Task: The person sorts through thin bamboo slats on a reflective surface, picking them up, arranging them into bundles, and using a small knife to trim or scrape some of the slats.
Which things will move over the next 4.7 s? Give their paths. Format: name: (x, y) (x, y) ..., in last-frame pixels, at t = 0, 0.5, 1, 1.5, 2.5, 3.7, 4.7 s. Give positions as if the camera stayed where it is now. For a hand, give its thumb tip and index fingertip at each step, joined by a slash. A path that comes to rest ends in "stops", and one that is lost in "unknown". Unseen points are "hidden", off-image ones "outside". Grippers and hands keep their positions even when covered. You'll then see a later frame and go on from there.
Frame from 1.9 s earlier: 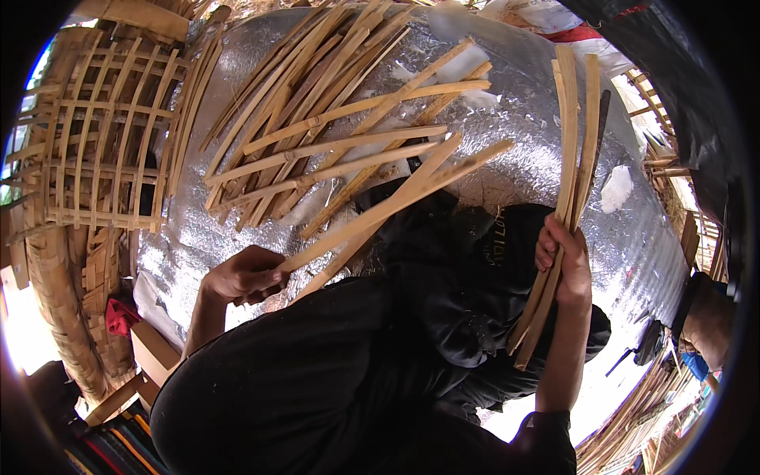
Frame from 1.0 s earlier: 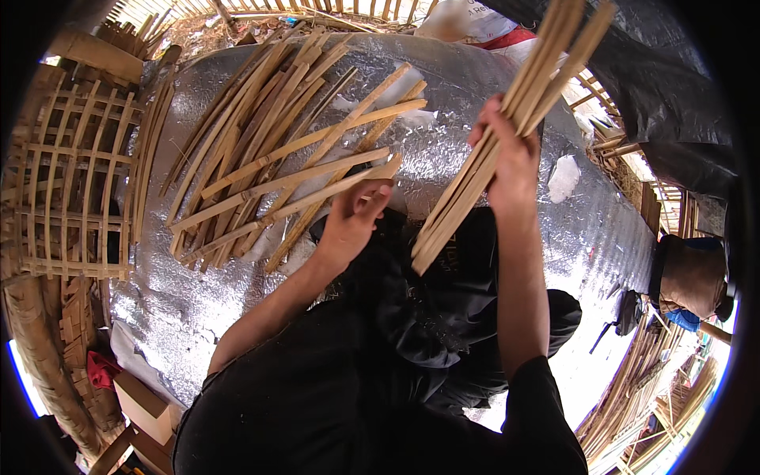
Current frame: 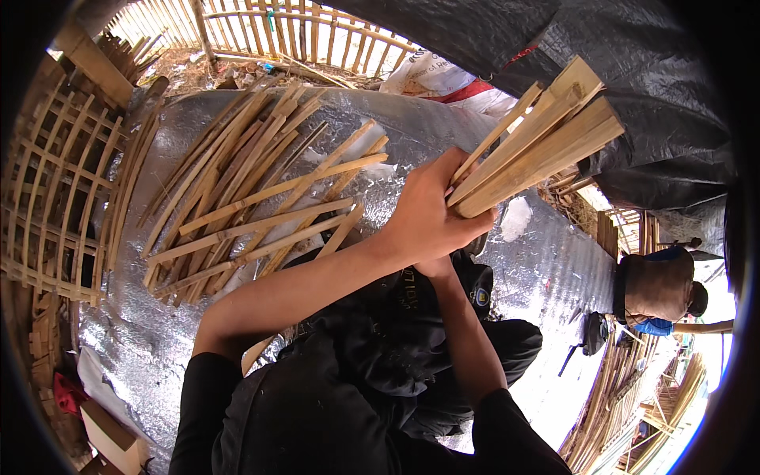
bundle of bamboo slats: (487, 178) (502, 175) (533, 206) (518, 245) stops
left hand: (495, 217)/(478, 165) (498, 217)/(473, 152) (280, 214)/(268, 203) (253, 230)/(230, 201) (246, 233)/(236, 214) (235, 214)/(217, 215) (252, 222)/(240, 221)
right hand: (397, 232)/(403, 202) (409, 219)/(417, 201) (533, 231)/(537, 230) (513, 275)/(535, 260) (306, 278)/(310, 253) stops

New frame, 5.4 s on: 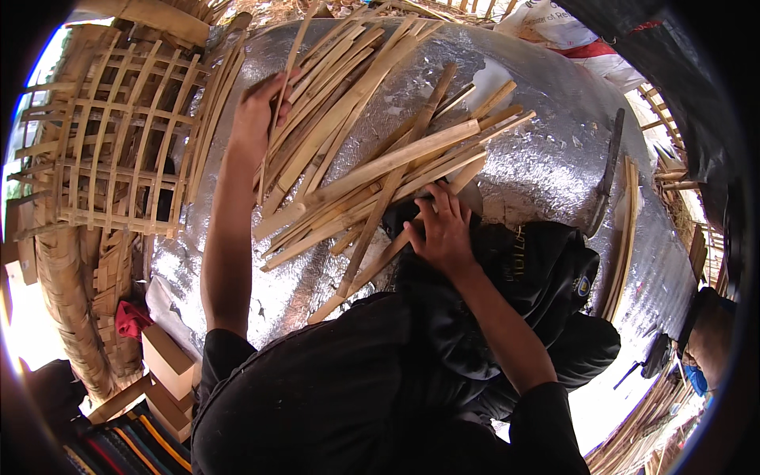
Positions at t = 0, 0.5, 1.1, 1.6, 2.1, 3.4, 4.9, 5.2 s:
narrow bamboo slat: (279, 104) (407, 146) (645, 235) hidden hidden hidden hidden hidden
left hand: (284, 75)/(299, 75) (411, 125)/(400, 126) (400, 156)/(402, 155) (393, 166)/(392, 158) (381, 185)/(367, 159) (276, 133)/(269, 133) (279, 144)/(270, 142) (283, 147)/(269, 144)
right hand: (412, 224)/(420, 202) (419, 212)/(424, 190) (639, 276)/(640, 272) (609, 286)/(625, 279) stops

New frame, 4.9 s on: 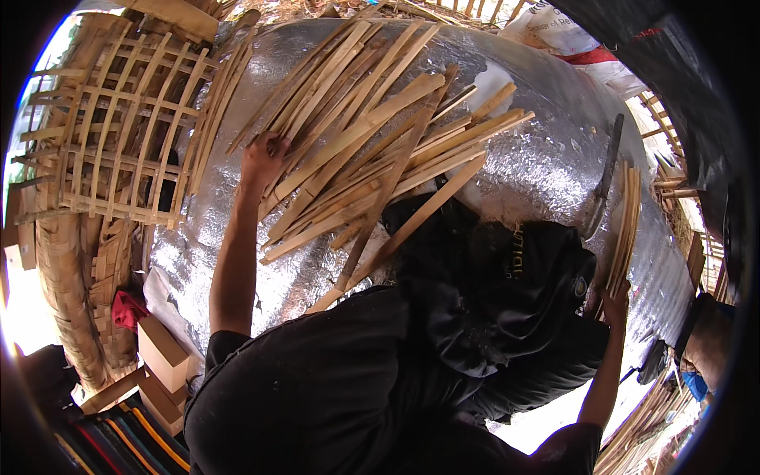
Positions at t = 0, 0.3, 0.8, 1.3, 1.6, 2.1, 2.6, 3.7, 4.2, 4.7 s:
bundle of bamboo slats: (626, 237) (626, 237) (626, 237) (626, 237) (626, 237) (623, 237) (681, 230) (445, 127) (506, 130) (633, 236)
flat bamboo slat: (400, 234) (400, 234) (400, 234) (402, 227) (406, 195) (352, 130) (344, 114) (419, 120) (484, 131) hidden
dark brown bamboo slat: (394, 176) (394, 176) (394, 177) (389, 147) stops
left hand: (282, 140)/(274, 137) (286, 142)/(273, 139) (414, 235)/(409, 218) (395, 226)/(394, 206) (407, 217)/(396, 212) (342, 93)/(346, 97) (314, 57)/(321, 60) (419, 89)/(424, 94) (443, 75)/(454, 85) (342, 141)/(354, 146)
right hand: (605, 291)/(621, 278) (605, 290)/(621, 277) (602, 287)/(621, 276) (602, 289)/(621, 277) (603, 289)/(621, 278) (602, 287)/(617, 278) (670, 271)/(680, 260) (437, 189)/(443, 165) (490, 183)/(496, 162) (626, 285)/(634, 269)

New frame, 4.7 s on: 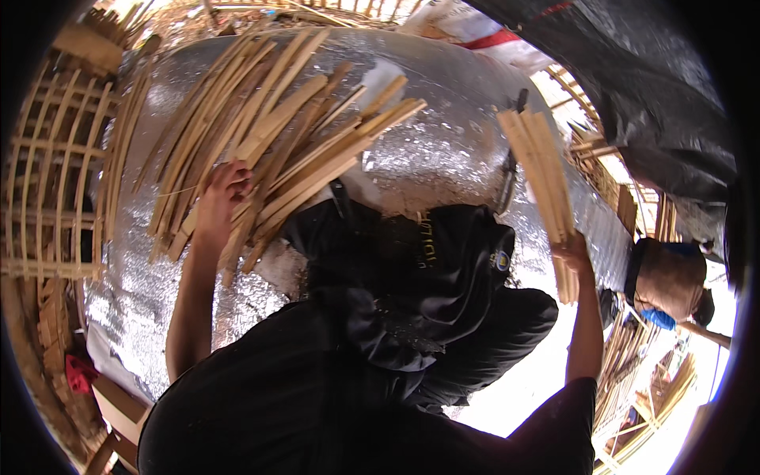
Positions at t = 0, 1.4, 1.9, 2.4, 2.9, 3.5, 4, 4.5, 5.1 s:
bundle of bamboo slats: (551, 202) (538, 210) (533, 205) stops
wide bamboo slat: (255, 140) (255, 140) (243, 151) (229, 143) (239, 162) (271, 169) (263, 179) stops
wide bamboo slat: (222, 203) (222, 203) (222, 203) (222, 203) (222, 203) (222, 203) (222, 203) (222, 203) (244, 162)
left hand: (234, 163)/(247, 166) (280, 212)/(261, 168) (215, 187)/(206, 182) (214, 183)/(205, 181) (220, 200)/(223, 213) (247, 209)/(239, 198) (184, 178)/(175, 172) (191, 193)/(183, 190) (235, 185)/(222, 177)
right hand: (554, 248)/(559, 231) (532, 250)/(545, 240) (530, 250)/(544, 237) stops

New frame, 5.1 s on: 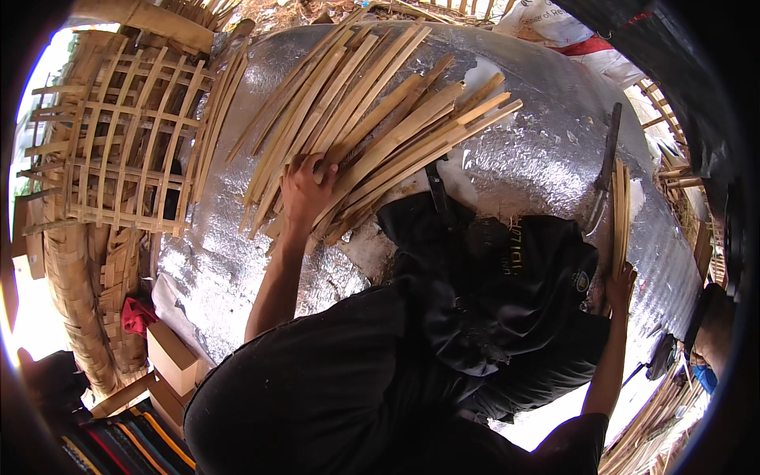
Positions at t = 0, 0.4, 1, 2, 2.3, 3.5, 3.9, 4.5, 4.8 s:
black cloth with yellow lettering: (501, 287) (501, 287) (501, 287) (501, 287) (501, 287) (501, 277) (517, 273) stops
wide bamboo slat: (368, 160) (368, 160) (368, 160) (362, 168) (366, 161) (351, 134) (352, 130) (443, 90) (505, 82)
wide bamboo slat: (344, 145) (338, 142) (348, 163) (365, 170) (372, 166) (366, 143) (366, 158) (438, 81) (518, 70)
left hand: (334, 166)/(321, 156) (326, 158)/(320, 149) (344, 153)/(342, 142) (360, 185)/(346, 164) (359, 182)/(346, 167) (355, 162)/(358, 167) (346, 156)/(335, 147) (466, 0)/(495, 27) (529, 23)/(556, 47)
right hand: (611, 276)/(625, 260) (610, 275)/(624, 258) (615, 275)/(629, 260) (612, 273)/(627, 259) (611, 280)/(631, 262) (410, 344)/(404, 319) (563, 399)/(571, 398) (495, 327)/(513, 310) (470, 194)/(486, 168)

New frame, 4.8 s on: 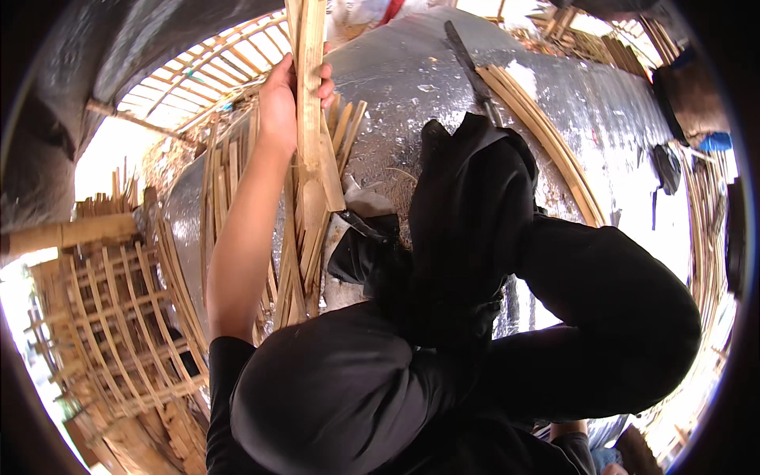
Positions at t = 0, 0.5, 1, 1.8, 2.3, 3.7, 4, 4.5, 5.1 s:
long dark knife: (473, 77) (473, 77) (473, 77) (473, 77) (473, 77) (489, 100) (564, 237) (565, 243) hidden
black cloth with yellow lettering: (469, 208) (469, 208) (481, 254) (455, 284) (467, 263) stops
wide bamboo slat: (316, 113) (412, 80) (362, 87) (352, 148) (430, 157) (433, 148) (485, 174) (487, 165) (486, 106)
wide bamboo slat: (308, 101) (400, 95) (346, 112) (350, 165) (428, 163) (434, 151) (490, 162) (410, 135) (287, 79)
left hand: (294, 55)/(329, 48) (412, 76)/(409, 74) (344, 116)/(329, 107) (356, 167)/(339, 163) (425, 169)/(409, 161) (438, 160)/(422, 152) (482, 188)/(471, 176) (419, 151)/(406, 148) (298, 27)/(268, 29)
right hand: (377, 205)/(374, 175) (578, 247)/(591, 226) (440, 356)/(415, 341) (456, 338)/(435, 325) (533, 163)/(553, 137) (505, 145)/(514, 136) (573, 264)/(581, 251) (548, 158)/(561, 144) (508, 84)/(505, 91)

